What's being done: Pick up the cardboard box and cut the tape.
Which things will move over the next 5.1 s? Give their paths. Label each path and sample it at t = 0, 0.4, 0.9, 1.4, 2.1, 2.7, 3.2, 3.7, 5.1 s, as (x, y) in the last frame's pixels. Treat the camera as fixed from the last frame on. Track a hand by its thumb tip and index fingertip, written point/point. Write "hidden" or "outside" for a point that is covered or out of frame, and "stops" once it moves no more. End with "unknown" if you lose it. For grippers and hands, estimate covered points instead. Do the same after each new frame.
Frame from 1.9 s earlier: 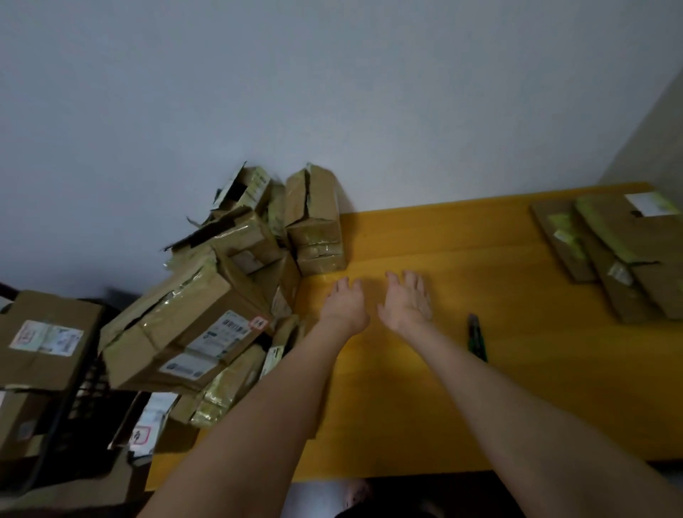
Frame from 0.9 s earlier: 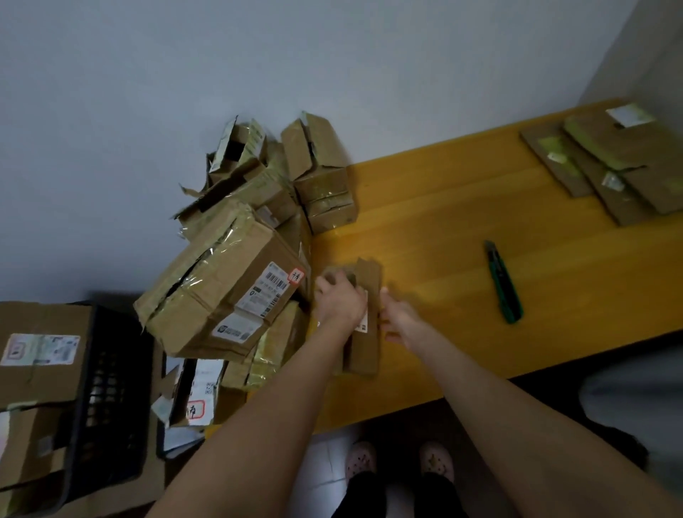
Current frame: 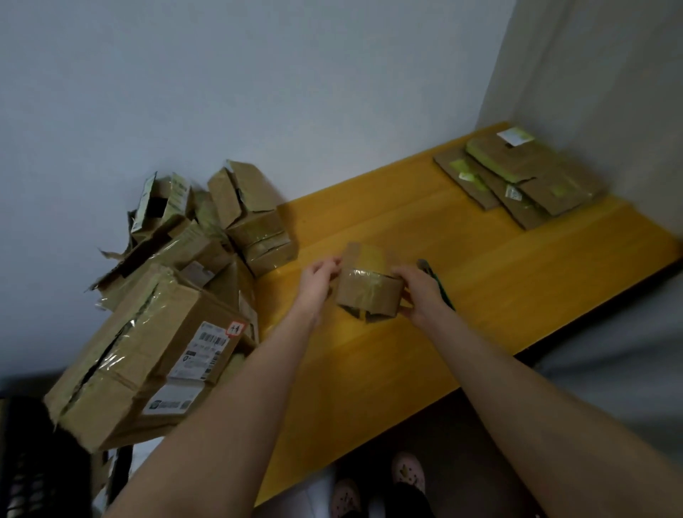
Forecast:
small taped cardboard box: (369, 284) (355, 307) (356, 308) (338, 310) (331, 309) (327, 302) (327, 301) (327, 302) (343, 312)
green utility knife: (435, 283) (435, 283) (423, 293) (401, 301) (403, 309) (404, 312) (408, 324) (411, 331) (370, 272)
left hand: (339, 266)/(345, 261) (376, 304)/(327, 285) (372, 297)/(331, 271) (362, 322)/(340, 260) (358, 338)/(341, 269) (343, 334)/(343, 267) (343, 334)/(342, 266) (346, 333)/(343, 266) (327, 281)/(306, 273)
right hand: (389, 270)/(391, 270) (391, 308)/(390, 296) (430, 308)/(426, 292) (395, 300)/(400, 298) (396, 308)/(399, 295) (405, 316)/(399, 297) (400, 320)/(400, 294) (402, 331)/(401, 303) (361, 264)/(362, 271)

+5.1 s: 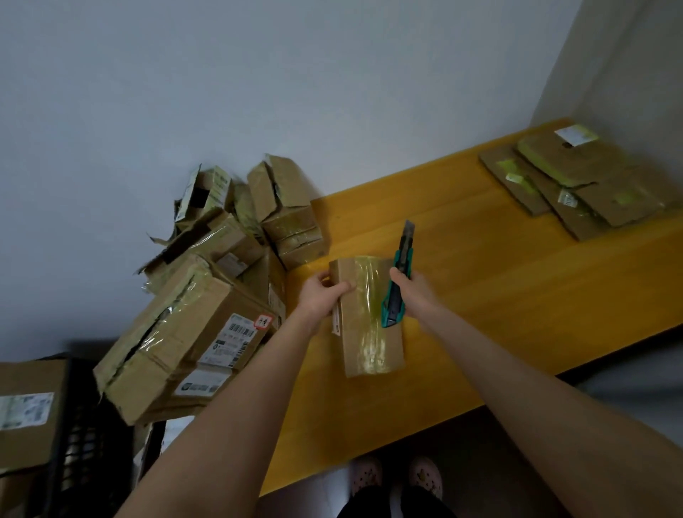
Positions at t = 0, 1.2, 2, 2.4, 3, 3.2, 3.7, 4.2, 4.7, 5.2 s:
small taped cardboard box: (368, 314) (366, 310) (350, 272) (365, 270) (357, 303) stops
green utility knife: (399, 276) (391, 306) (404, 323) (424, 297) (412, 292) (415, 292) (440, 322) (444, 320) (442, 335) (441, 345)
left hand: (355, 281)/(334, 271) (353, 273)/(327, 263) (327, 246)/(296, 241) (342, 262)/(314, 256) (355, 336)/(322, 272) (374, 330)/(367, 259) (378, 332)/(379, 264) stops
right hand: (391, 266)/(391, 274) (388, 306)/(390, 268) (403, 328)/(399, 303) (418, 289)/(419, 298) (406, 287)/(407, 290) (408, 288)/(410, 293) (433, 321)/(435, 307) (436, 323)/(436, 298) (434, 333)/(435, 306) (434, 344)/(434, 316)

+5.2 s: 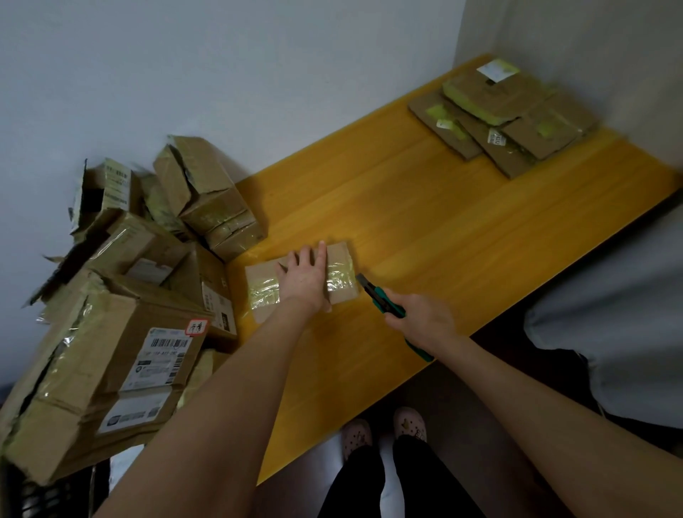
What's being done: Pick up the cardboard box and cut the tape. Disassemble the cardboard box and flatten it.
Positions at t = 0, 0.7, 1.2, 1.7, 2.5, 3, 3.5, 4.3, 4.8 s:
small taped cardboard box: (302, 282) (311, 305) (316, 310) (317, 310) (310, 289) (316, 245) (311, 247) (314, 245) (320, 235)
green utility knife: (392, 310) (369, 268) (377, 278) stops
left hand: (330, 310)/(320, 239) (316, 295)/(268, 276) (319, 315)/(277, 279) (319, 309)/(277, 283) (270, 271)/(277, 262) (274, 221)/(279, 238) (238, 225)/(252, 231) (272, 221)/(231, 191) (294, 240)/(249, 240)
right hand: (385, 310)/(383, 281) (373, 279)/(375, 259) (316, 300)/(333, 297) (319, 311)/(335, 309) (337, 287)/(343, 293) (329, 241)/(350, 246) (363, 224)/(363, 226) (362, 206)/(360, 222) (376, 207)/(373, 221)

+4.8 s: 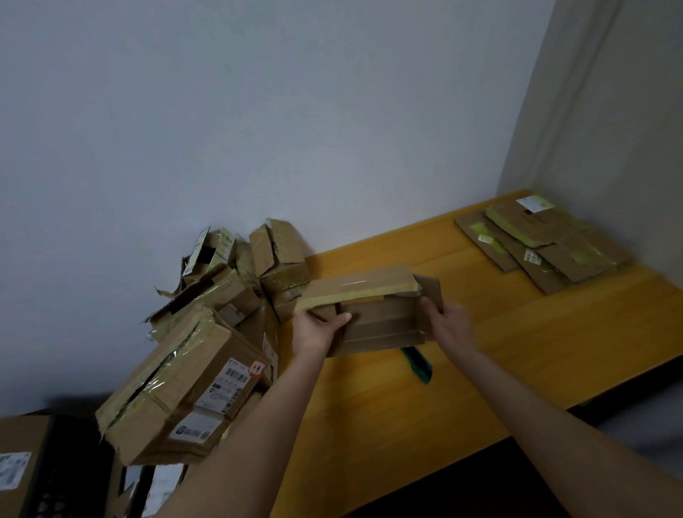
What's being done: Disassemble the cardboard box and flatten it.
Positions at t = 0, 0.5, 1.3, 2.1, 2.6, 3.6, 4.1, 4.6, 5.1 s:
small taped cardboard box: (370, 311) (389, 311) (378, 323) (379, 326) (370, 328) (332, 330) (363, 349) (366, 371) (365, 371)
left hand: (349, 311)/(311, 305) (318, 299)/(335, 303) (326, 295)/(337, 301) (327, 286)/(326, 303) (345, 315)/(304, 298) (280, 309)/(273, 299) (314, 333)/(307, 323) (359, 359)/(346, 334) (364, 361)/(351, 341)
right hand: (421, 297)/(416, 307) (450, 298)/(441, 305) (440, 299)/(427, 304) (393, 321)/(405, 314) (424, 302)/(421, 308) (442, 308)/(444, 318) (409, 332)/(414, 327) (367, 358)/(371, 329) (365, 360)/(367, 334)

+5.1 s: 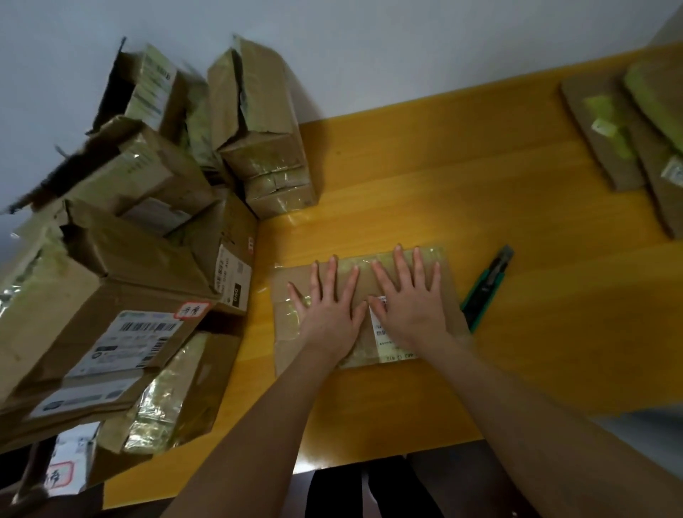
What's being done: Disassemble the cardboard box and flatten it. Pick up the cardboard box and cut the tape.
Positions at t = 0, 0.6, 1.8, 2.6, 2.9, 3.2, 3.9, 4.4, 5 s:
small taped cardboard box: (365, 308) (349, 319) (364, 292) (401, 275) (395, 212) (484, 152) (666, 85) (660, 84) (660, 84)
left hand: (366, 297)/(353, 264) (349, 332)/(332, 292) (297, 285)/(259, 283) (381, 239)/(358, 229) (327, 157)/(320, 164) (436, 135)/(427, 123) (669, 70)/(637, 52) (561, 116)/(540, 77) (318, 184)/(302, 140)
right hand: (368, 294)/(377, 256) (364, 322)/(377, 283) (411, 308)/(463, 266) (453, 264)/(485, 242) (493, 209)/(533, 195) (622, 141)/(676, 111) outside (618, 109)/(625, 64) (334, 207)/(344, 153)

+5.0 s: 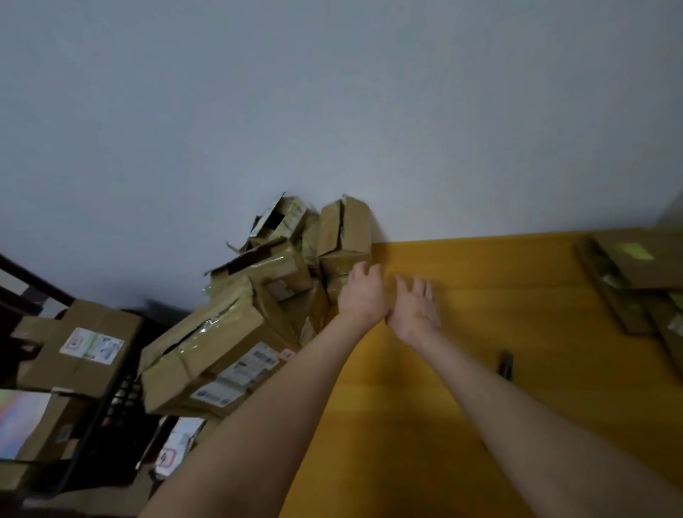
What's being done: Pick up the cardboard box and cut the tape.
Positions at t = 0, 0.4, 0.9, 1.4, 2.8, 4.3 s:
green utility knife: (504, 371) (504, 371) (504, 371) (504, 371) (504, 371) (454, 381)
larger cardboard box with white labels and red sticker: (217, 348) (217, 348) (242, 343) (287, 311) (364, 363) (380, 336)
left hand: (380, 290)/(374, 262) (282, 271)/(277, 247) (239, 286)/(222, 284) (293, 242)/(285, 265) (398, 378)/(373, 309) (395, 379)/(421, 312)
right hand: (388, 307)/(399, 273) (328, 336)/(344, 302) (271, 347)/(274, 363) (361, 302)/(340, 323) (409, 362)/(399, 359) (448, 371)/(452, 374)

